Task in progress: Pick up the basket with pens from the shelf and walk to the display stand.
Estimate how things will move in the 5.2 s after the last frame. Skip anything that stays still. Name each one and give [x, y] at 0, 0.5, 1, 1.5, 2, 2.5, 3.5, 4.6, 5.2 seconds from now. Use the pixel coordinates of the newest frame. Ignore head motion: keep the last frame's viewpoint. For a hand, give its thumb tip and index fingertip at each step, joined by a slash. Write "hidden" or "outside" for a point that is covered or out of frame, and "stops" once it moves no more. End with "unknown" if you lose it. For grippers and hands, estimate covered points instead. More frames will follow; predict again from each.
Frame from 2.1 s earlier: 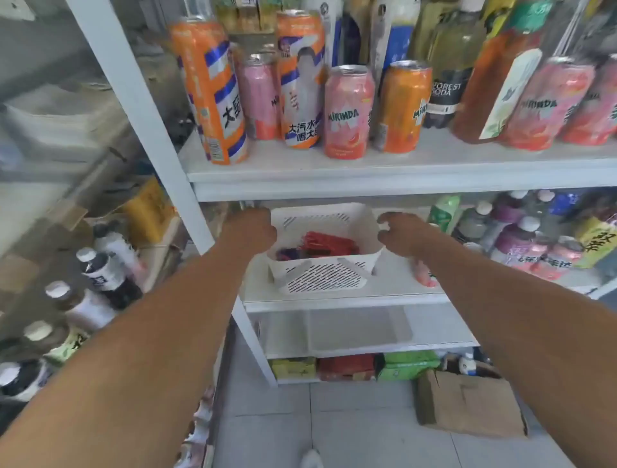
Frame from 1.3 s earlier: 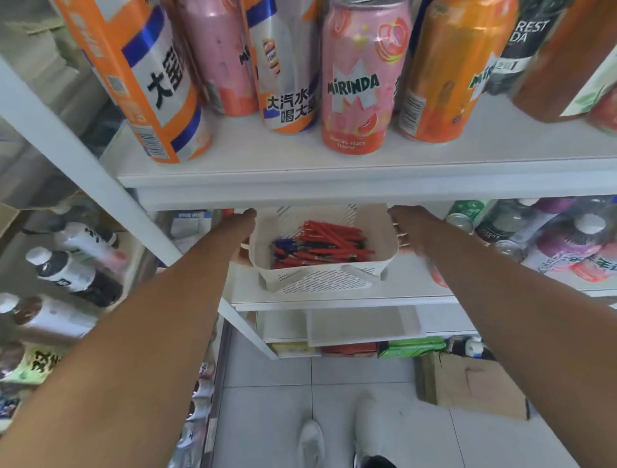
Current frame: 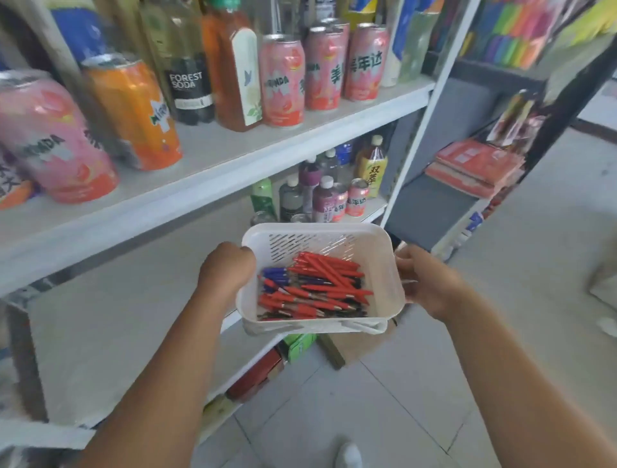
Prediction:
white plastic pen basket: [318, 277] [582, 310] outside outside outside outside outside outside [583, 34]
left hand: [238, 253]/[239, 264] [521, 251]/[491, 245] outside outside outside outside outside outside/[616, 47] [583, 28]/[583, 33]
right hand: [396, 260]/[389, 263] outside outside outside outside outside outside outside [588, 27]/[588, 29]

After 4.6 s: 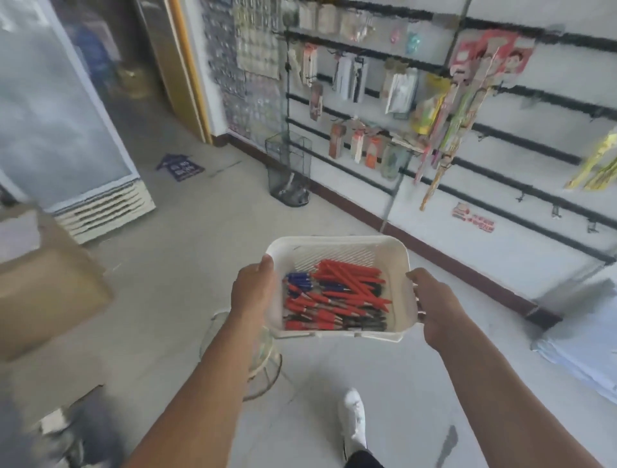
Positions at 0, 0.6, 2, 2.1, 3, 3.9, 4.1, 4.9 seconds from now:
white plastic pen basket: [339, 288] [193, 209] outside outside [113, 415] [152, 428] [155, 429] [163, 435]
left hand: [261, 259]/[270, 278] [125, 208]/[145, 221] outside outside [120, 451]/[129, 437] [151, 463]/[161, 455] [155, 464]/[167, 456] outside/[171, 464]
right hand: [410, 275]/[399, 284] [233, 163]/[233, 171] outside outside [90, 383]/[97, 388] [119, 407]/[129, 407] [120, 415]/[132, 408] [130, 422]/[136, 419]

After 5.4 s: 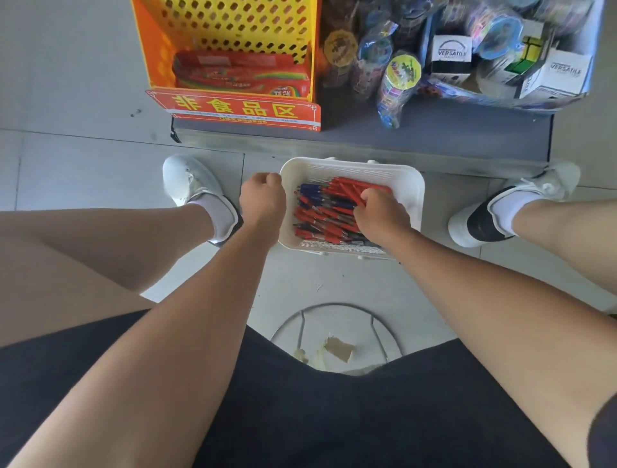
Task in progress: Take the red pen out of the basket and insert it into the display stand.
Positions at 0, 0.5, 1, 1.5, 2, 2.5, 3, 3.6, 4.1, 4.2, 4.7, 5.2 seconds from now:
bunch of red pens: [359, 190] [348, 188] [344, 188] [340, 191] [347, 192] [357, 199] [360, 199] [320, 156] [306, 195] [304, 192] [288, 189] [270, 190]
left hand: [272, 182]/[282, 184] [306, 190]/[320, 204] [251, 171]/[285, 190] [257, 174]/[284, 191] [258, 175]/[284, 191] [259, 175]/[285, 191] [267, 176]/[293, 191] [298, 174]/[328, 171] [249, 147]/[325, 166] [256, 145]/[323, 165] [268, 143]/[288, 159] [283, 174]/[273, 161]
right hand: [366, 208]/[367, 215] [363, 199]/[369, 190] [350, 206]/[366, 187] [344, 209]/[356, 189] [345, 202]/[356, 196] [344, 204]/[360, 207] [344, 195]/[343, 199] [291, 163]/[295, 162] [288, 208]/[293, 208] [289, 204]/[293, 202] [292, 175]/[285, 188] [369, 201]/[358, 205]

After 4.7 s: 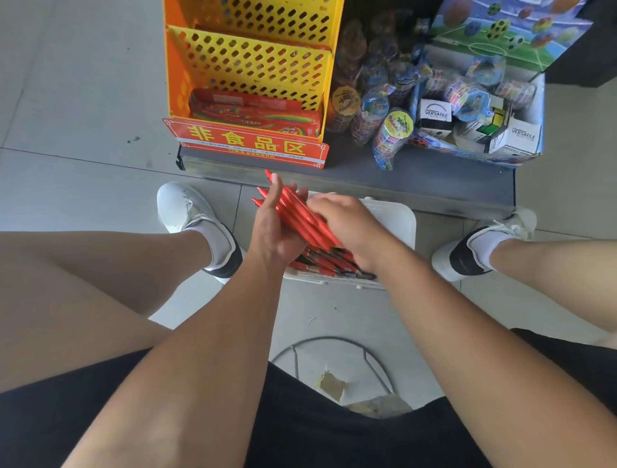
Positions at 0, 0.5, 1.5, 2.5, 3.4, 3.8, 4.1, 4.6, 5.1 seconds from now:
bunch of red pens: [301, 217] [279, 218] [285, 224] [318, 241] [292, 233] stops
red pen: hidden [351, 221] [337, 221] [319, 199] hidden hidden hidden hidden hidden
left hand: [283, 174]/[301, 190] [292, 204]/[283, 192] [298, 212]/[294, 192] [336, 217]/[344, 218] [303, 211]/[313, 210] [305, 211]/[315, 209] [304, 210]/[313, 214] [305, 209]/[311, 206] [304, 209]/[306, 206]
right hand: [308, 204]/[299, 216] [366, 234]/[354, 237] [329, 199]/[331, 206] [318, 147]/[303, 171] [363, 225]/[354, 219] [359, 220]/[354, 219] [360, 218]/[356, 218] [364, 222]/[358, 218] [366, 219]/[361, 222]

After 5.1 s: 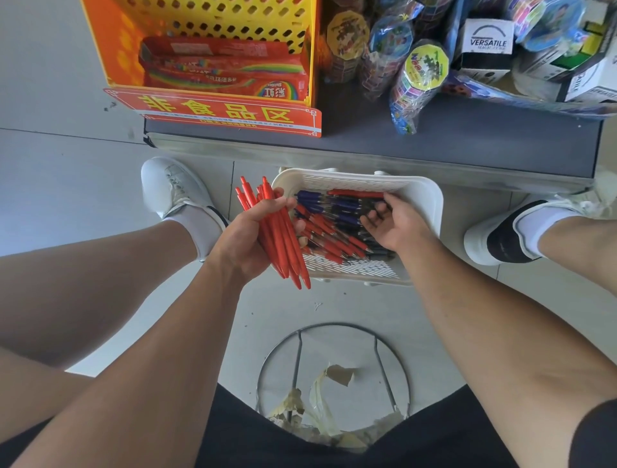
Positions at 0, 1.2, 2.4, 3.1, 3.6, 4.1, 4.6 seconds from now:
bunch of red pens: [276, 232] [285, 230] [270, 140] hidden hidden hidden hidden
red pen: [357, 194] [338, 194] hidden hidden hidden hidden hidden
left hand: [289, 202]/[295, 195] [302, 197]/[304, 196] [289, 92]/[286, 87] unknown
right hand: [381, 195]/[375, 199] [366, 203]/[364, 220] [382, 114]/[316, 146] unknown

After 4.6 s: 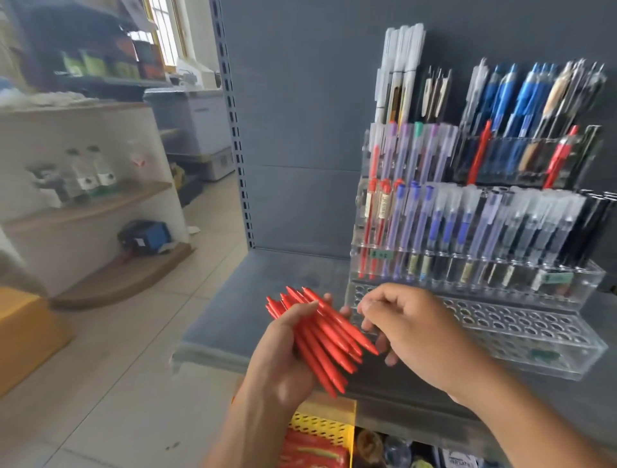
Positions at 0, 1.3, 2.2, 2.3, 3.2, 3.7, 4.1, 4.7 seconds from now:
bunch of red pens: [319, 337] [309, 342] [306, 343] [306, 344] [304, 348] [302, 349] [298, 354] [302, 350]
red pen: [342, 322] [363, 238] [353, 253] [350, 255] [347, 272] [341, 280] stops
left hand: [323, 309]/[337, 302] [321, 310]/[330, 292] [317, 309]/[325, 292] [318, 310]/[325, 294] [316, 315]/[324, 297] [311, 315]/[322, 297] [307, 325]/[331, 318] [309, 319]/[319, 300]
right hand: [364, 297]/[354, 317] [370, 223]/[388, 151] [360, 248]/[369, 184] [355, 253]/[363, 191] [354, 269]/[353, 214] [369, 256]/[365, 216] [290, 312]/[297, 315] [342, 277]/[344, 210]

